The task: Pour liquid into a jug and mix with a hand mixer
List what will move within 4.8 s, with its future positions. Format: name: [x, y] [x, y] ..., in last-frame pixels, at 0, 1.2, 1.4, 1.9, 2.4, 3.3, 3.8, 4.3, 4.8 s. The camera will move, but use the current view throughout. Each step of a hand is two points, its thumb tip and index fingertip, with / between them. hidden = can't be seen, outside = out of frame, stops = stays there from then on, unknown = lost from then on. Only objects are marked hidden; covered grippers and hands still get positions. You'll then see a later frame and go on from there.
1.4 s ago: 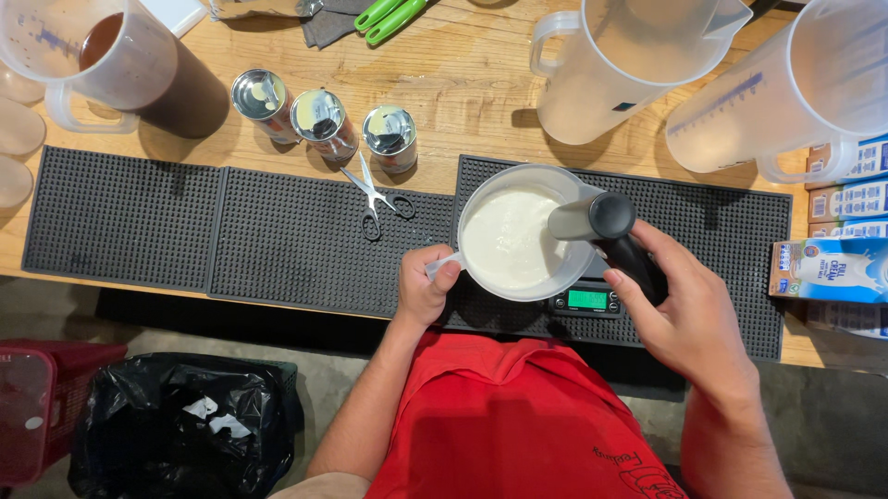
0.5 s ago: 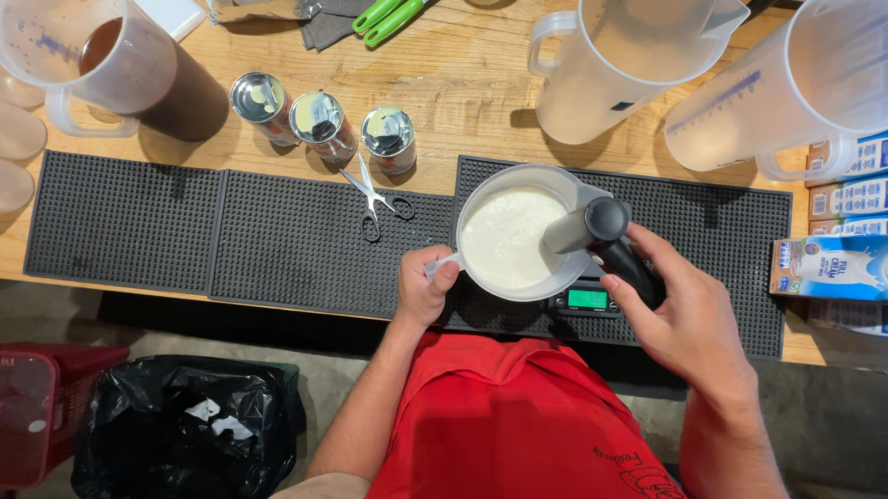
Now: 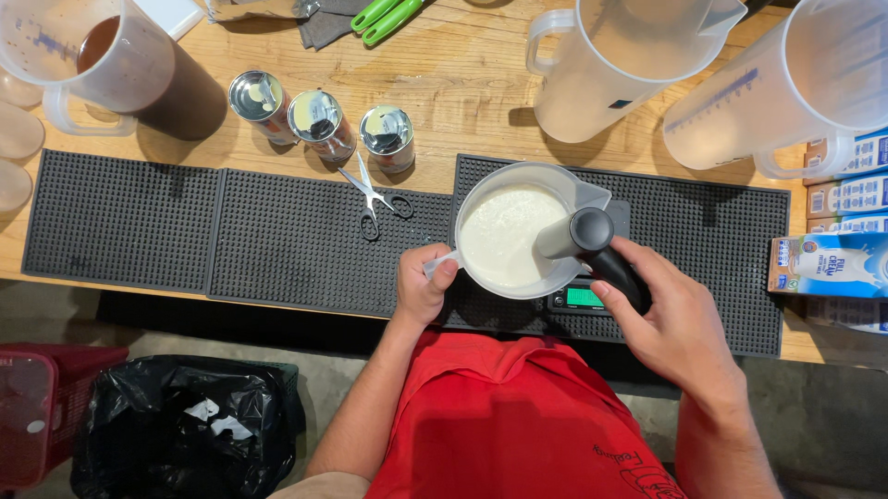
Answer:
black handheld electric mixer: [590, 247] [554, 213] [568, 218] [559, 226] [567, 223] [590, 219] [579, 245] [545, 230] [580, 233]
right hand: [601, 288]/[612, 245] [566, 252]/[573, 208] [579, 257]/[585, 215] [570, 267]/[573, 225] [575, 263]/[584, 223] [597, 253]/[605, 213] [591, 288]/[600, 245] [559, 269]/[561, 227] [593, 273]/[599, 229]

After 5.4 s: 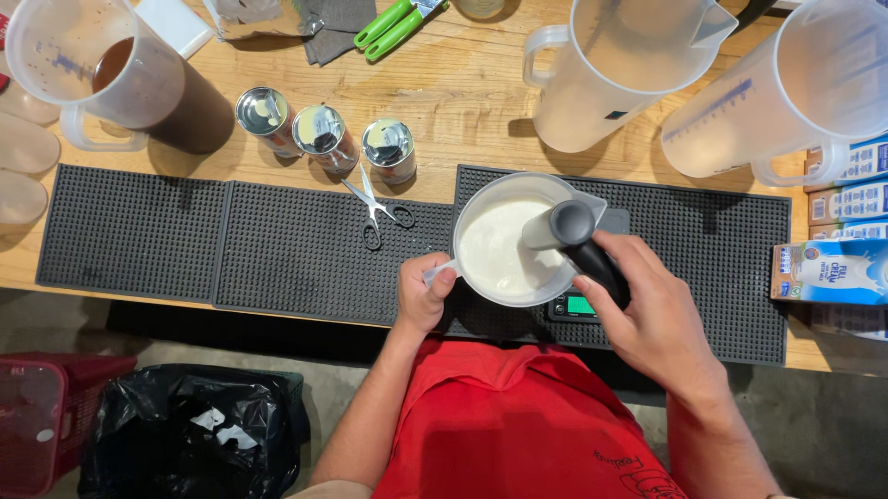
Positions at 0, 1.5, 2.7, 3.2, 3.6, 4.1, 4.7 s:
black handheld electric mixer: [572, 240] [568, 237] [521, 205] [568, 200] [586, 230] [573, 269] [545, 224]
right hand: [584, 279]/[589, 236] [579, 276]/[581, 237] [541, 241]/[539, 199] [584, 236]/[588, 193] [602, 263]/[606, 223] [589, 307]/[593, 250] [560, 260]/[563, 221]

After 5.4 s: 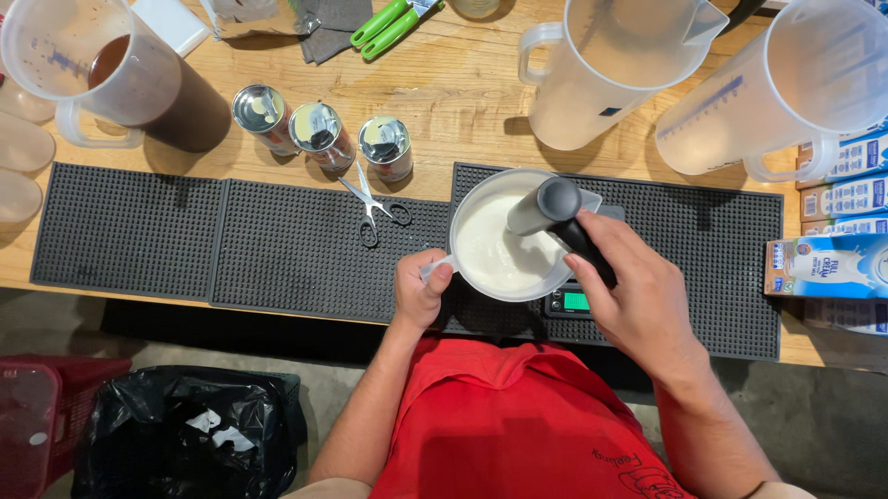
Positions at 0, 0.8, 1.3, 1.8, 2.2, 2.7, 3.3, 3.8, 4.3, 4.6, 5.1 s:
black handheld electric mixer: [558, 219] [569, 213] [563, 225] [550, 241] [563, 228] [538, 237] [555, 192] [584, 215] [546, 252] [525, 234] [574, 220]
right hand: [572, 255]/[575, 215] [578, 253]/[585, 213] [578, 262]/[578, 223] [571, 278]/[567, 238] [579, 267]/[579, 228] [556, 273]/[554, 236] [569, 226]/[575, 188] [598, 246]/[603, 208] [565, 282]/[558, 245] [545, 266]/[540, 226] [588, 253]/[593, 214]

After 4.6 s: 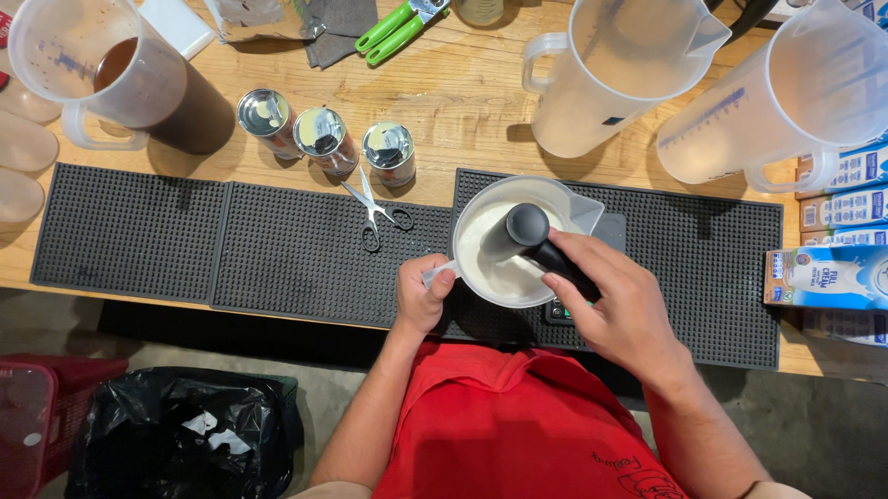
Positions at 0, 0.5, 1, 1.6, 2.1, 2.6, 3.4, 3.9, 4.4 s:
black handheld electric mixer: [530, 243] [579, 229] [583, 225] [567, 231] [566, 231] [554, 239] [555, 236] [572, 223] [548, 230]
right hand: [549, 274]/[545, 234] [592, 262]/[598, 224] [595, 261]/[605, 224] [583, 266]/[587, 230] [580, 266]/[584, 232] [571, 272]/[569, 239] [571, 273]/[564, 248] [583, 260]/[582, 235] [561, 265]/[558, 238]

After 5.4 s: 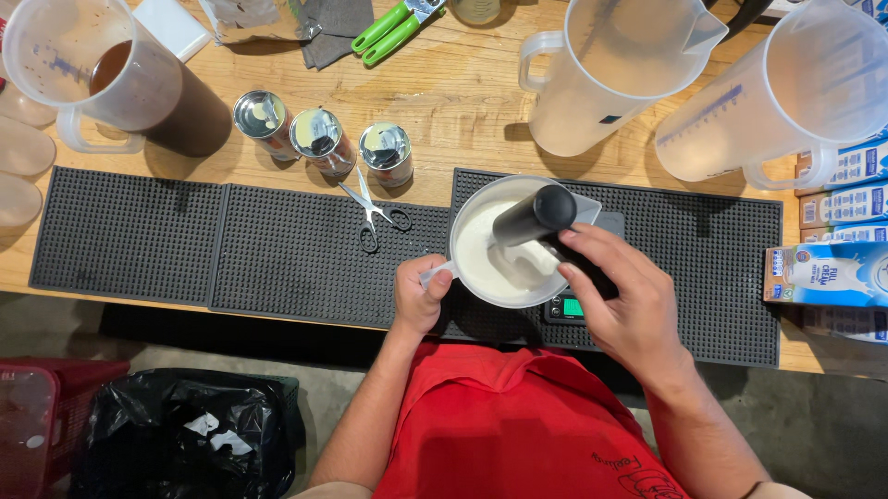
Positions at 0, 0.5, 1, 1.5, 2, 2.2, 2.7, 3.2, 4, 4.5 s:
black handheld electric mixer: [549, 227] [569, 220] [557, 230] [543, 244] [574, 216] [584, 215] [556, 237] [554, 234] [554, 219] [597, 216]
right hand: [563, 264]/[560, 237] [578, 259]/[578, 229] [571, 269]/[565, 242] [559, 279]/[553, 251] [581, 255]/[594, 223] [593, 252]/[603, 224] [574, 271]/[570, 243] [569, 270]/[565, 244] [566, 257]/[573, 226] [609, 258]/[617, 224]

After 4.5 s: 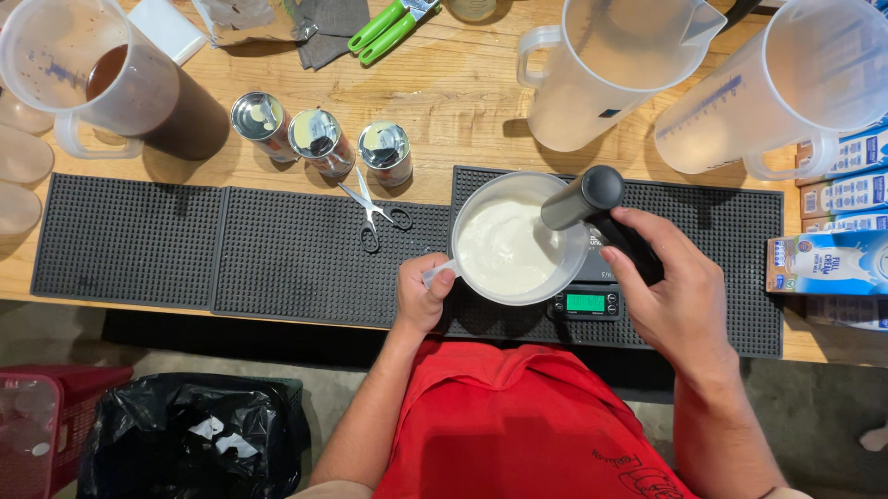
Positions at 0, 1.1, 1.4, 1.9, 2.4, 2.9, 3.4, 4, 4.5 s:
black handheld electric mixer: [598, 209] [551, 241] [551, 224] [555, 215] [560, 213] [555, 214] [534, 230] [526, 240] [546, 198]
right hand: [611, 250]/[618, 217] [570, 276]/[568, 244] [563, 259]/[566, 228] [569, 253]/[572, 222] [572, 249]/[572, 220] [571, 251]/[569, 222] [553, 264]/[548, 234] [546, 275]/[539, 244] [557, 234]/[561, 203]

